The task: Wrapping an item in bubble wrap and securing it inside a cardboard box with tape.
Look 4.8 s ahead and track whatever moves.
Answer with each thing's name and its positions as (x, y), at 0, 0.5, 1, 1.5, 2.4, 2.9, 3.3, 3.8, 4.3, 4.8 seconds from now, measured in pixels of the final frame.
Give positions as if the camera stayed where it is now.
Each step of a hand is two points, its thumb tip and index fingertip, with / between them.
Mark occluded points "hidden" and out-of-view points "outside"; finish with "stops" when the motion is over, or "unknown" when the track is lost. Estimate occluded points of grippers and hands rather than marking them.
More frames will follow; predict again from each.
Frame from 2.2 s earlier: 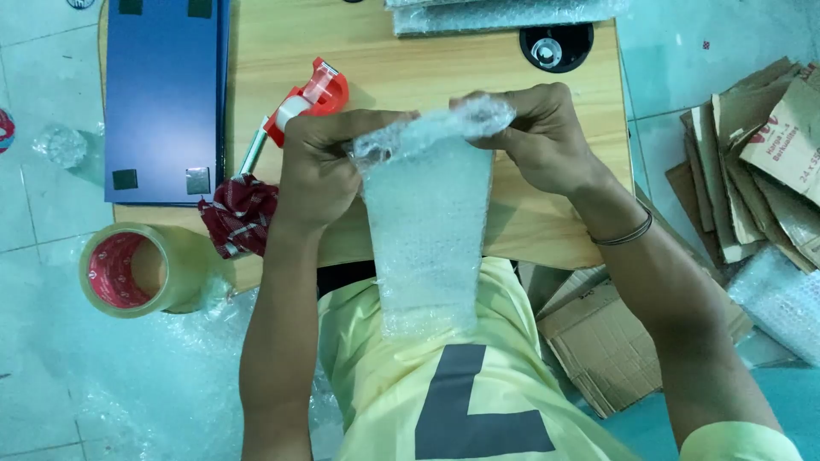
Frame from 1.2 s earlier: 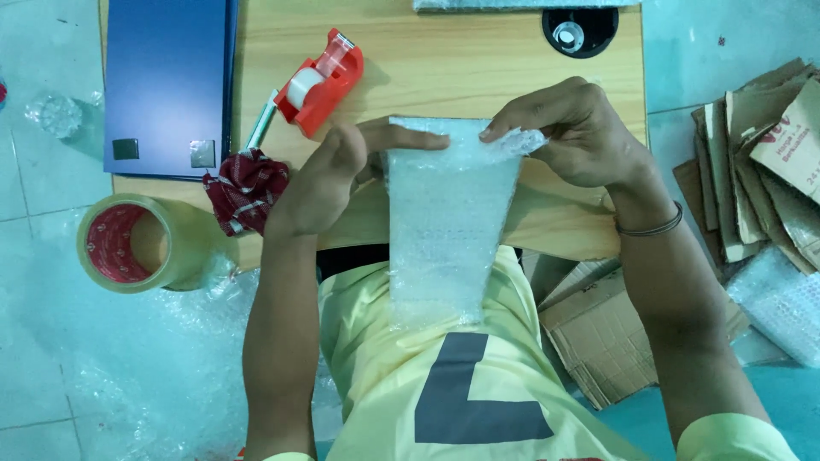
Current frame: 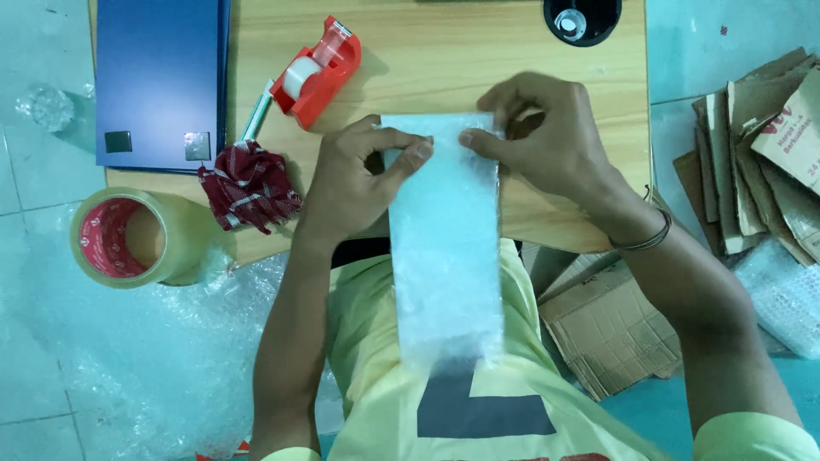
bubble-wrapped flat item: (443, 237) (470, 257) (453, 234) stops
red tape dispenser: (316, 73) (316, 73) (316, 73) (316, 73) (298, 42) (324, 53) (362, 69) (398, 91) (400, 109) (403, 110)
left hand: (431, 154)/(426, 143) (432, 207)/(420, 171) (410, 172)/(418, 139) (406, 172)/(408, 137) (297, 82)/outside (329, 80)/(319, 24) (381, 102)/(365, 33) (397, 121)/(409, 58) (393, 149)/(411, 83) (403, 142)/(410, 86)
right hand: (474, 140)/(503, 132) (465, 152)/(460, 136) (467, 122)/(463, 99) (469, 123)/(422, 110) (463, 134)/(421, 123) (464, 125)/(422, 118) (469, 123)/(427, 121) (476, 130)/(447, 117) (473, 122)/(459, 74) (427, 122)/(426, 88)

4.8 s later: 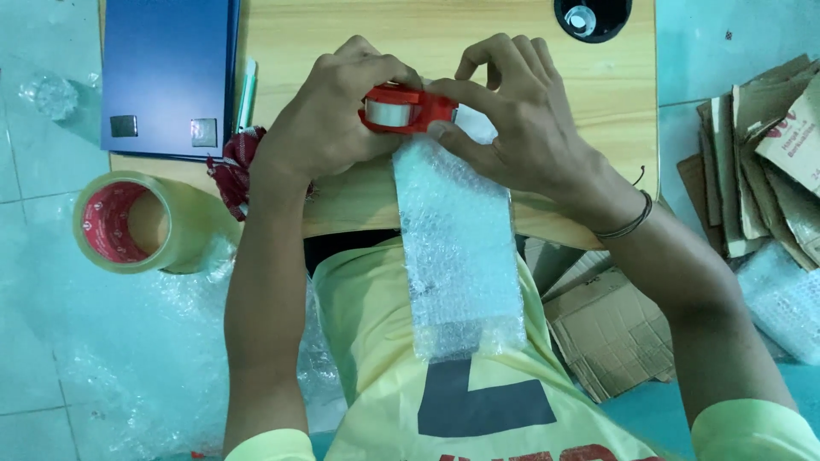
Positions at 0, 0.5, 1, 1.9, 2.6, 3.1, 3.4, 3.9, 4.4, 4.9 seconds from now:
left hand: (409, 141)/(417, 86) (416, 141)/(421, 81) (406, 136)/(414, 75) (391, 134)/(415, 74) (393, 135)/(415, 78) (384, 129)/(416, 76) (392, 129)/(416, 77) (411, 138)/(435, 103) (409, 136)/(432, 103) (414, 137)/(439, 104)
right hand: (433, 122)/(433, 88) (444, 127)/(455, 127) (470, 120)/(484, 124) (473, 116)/(484, 119) (467, 122)/(474, 114) (466, 117)/(473, 114) (465, 117)/(473, 111) (465, 118)/(475, 109) (464, 115)/(472, 110) (473, 103)/(481, 101)

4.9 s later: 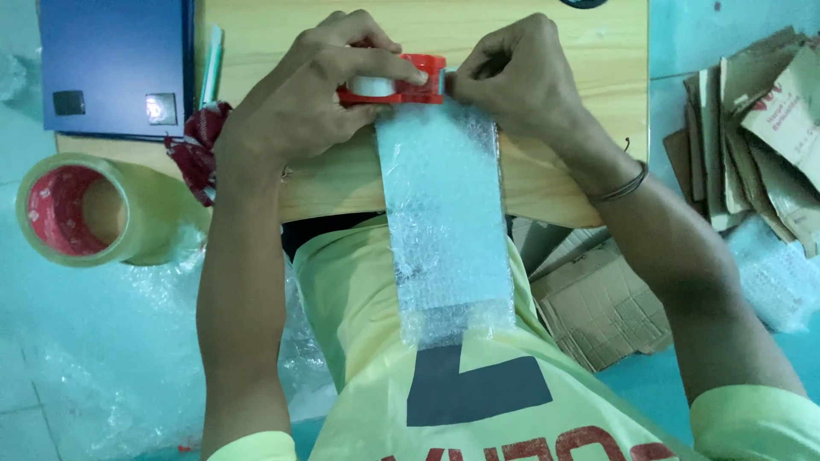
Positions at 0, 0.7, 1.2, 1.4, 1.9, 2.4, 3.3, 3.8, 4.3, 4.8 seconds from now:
red tape dispenser: (392, 79) (388, 85) (328, 17) (326, 18) (317, 24) stops
left hand: (394, 116)/(420, 80) (374, 120)/(416, 36) (350, 53)/outside (412, 47)/outside (455, 106)/(487, 87) (461, 58)/(464, 67) (376, 79)/(374, 42) (390, 124)/(396, 123) (391, 138)/(395, 143) (384, 159)/(394, 166)
right hand: (455, 80)/(464, 78) (488, 79)/(491, 91) (481, 87)/(479, 89) (481, 101)/(475, 92) (484, 126)/(481, 99) (493, 39)/(481, 83) (448, 106)/(429, 86) (456, 132)/(411, 121) (451, 123)/(402, 118) (445, 118)/(402, 114)

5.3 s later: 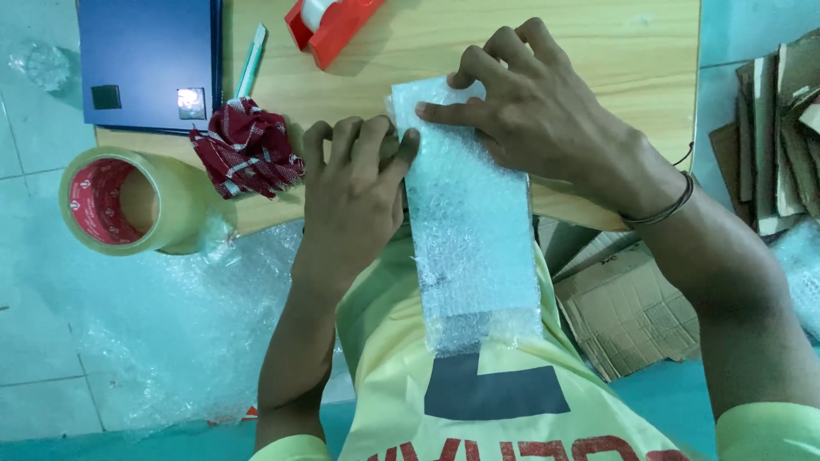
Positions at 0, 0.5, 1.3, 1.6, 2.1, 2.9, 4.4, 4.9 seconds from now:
red tape dispenser: (332, 22) (332, 22) (332, 22) (354, 10) (448, 54) (450, 59) stops
left hand: (401, 165)/(411, 132) (401, 162)/(415, 129) (340, 89)/(334, 41) (379, 59)/outside (419, 73)/(436, 24) (419, 71)/(436, 32) (407, 72)/(429, 19) (415, 78)/(429, 19)
right hand: (471, 116)/(430, 107) (475, 122)/(429, 109) (505, 94)/(457, 76) (533, 27)/(523, 11) (493, 62)/(494, 7) (483, 69)/(489, 51) (517, 66)/(518, 66) (512, 67)/(519, 66)

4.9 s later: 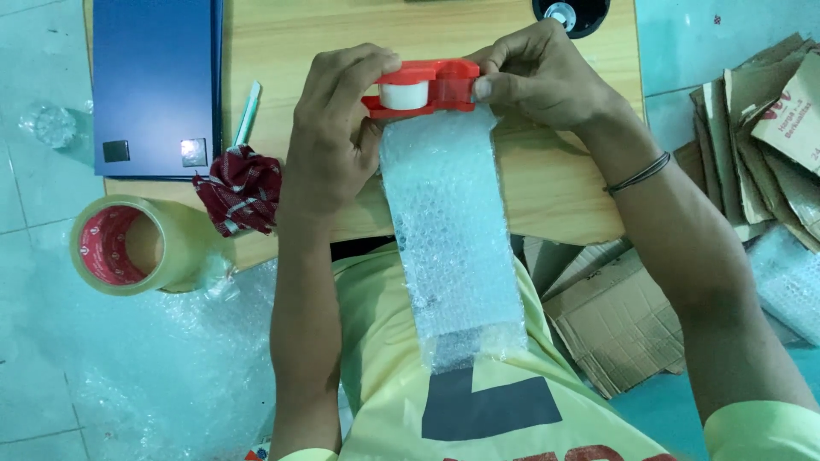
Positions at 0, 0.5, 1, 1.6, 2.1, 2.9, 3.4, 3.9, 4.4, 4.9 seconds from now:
red tape dispenser: (422, 88) (423, 89) (423, 87) (426, 90) (429, 83) (430, 88) (378, 64) (359, 56) stops
left hand: (389, 109)/(396, 58) (391, 112)/(393, 56) (387, 104)/(392, 55) (394, 113)/(396, 59) (405, 111)/(398, 53) (396, 115)/(398, 59) (342, 105)/(342, 40) (340, 107)/(322, 41) (469, 147)/(458, 91) (467, 162)/(476, 132)
right hand: (480, 93)/(486, 92) (475, 96)/(472, 83) (475, 92)/(464, 84) (470, 93)/(453, 82) (466, 85)/(450, 62) (468, 86)/(453, 72) (493, 70)/(493, 63) (477, 69)/(472, 51) (521, 67)/outside (498, 153)/(547, 135)

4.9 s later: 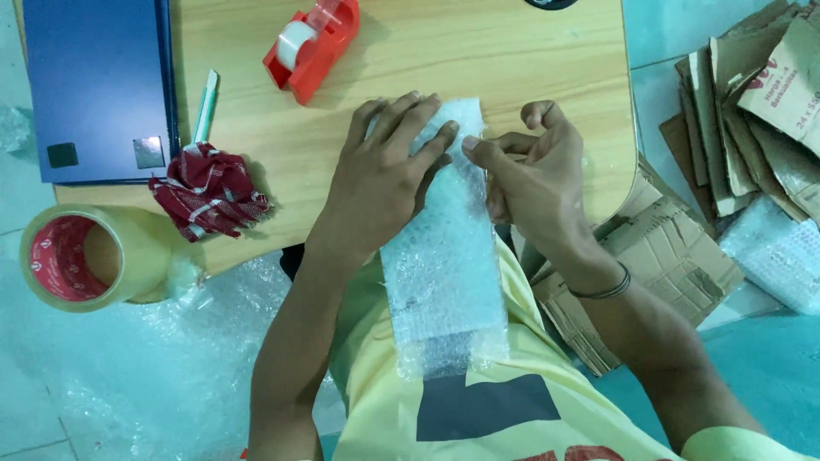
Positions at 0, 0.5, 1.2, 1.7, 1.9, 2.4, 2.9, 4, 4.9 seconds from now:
bubble-wrapped flat item: (437, 238) (436, 239) (439, 237) (438, 237) (437, 237) (437, 238) (438, 238) (432, 233) (484, 204)
left hand: (441, 156)/(450, 123) (443, 159)/(450, 133) (439, 161)/(461, 124) (449, 159)/(465, 125) (449, 159)/(466, 128) (450, 159)/(467, 125) (452, 159)/(466, 125) (361, 318)/(370, 303) (316, 364)/(351, 251)
right hand: (474, 145)/(525, 124) (477, 147)/(531, 142) (474, 150)/(525, 141) (526, 151)/(534, 122) (485, 169)/(499, 123) (475, 165)/(470, 154) (469, 179)/(476, 152) (415, 287)/(393, 252) (462, 191)/(503, 123)

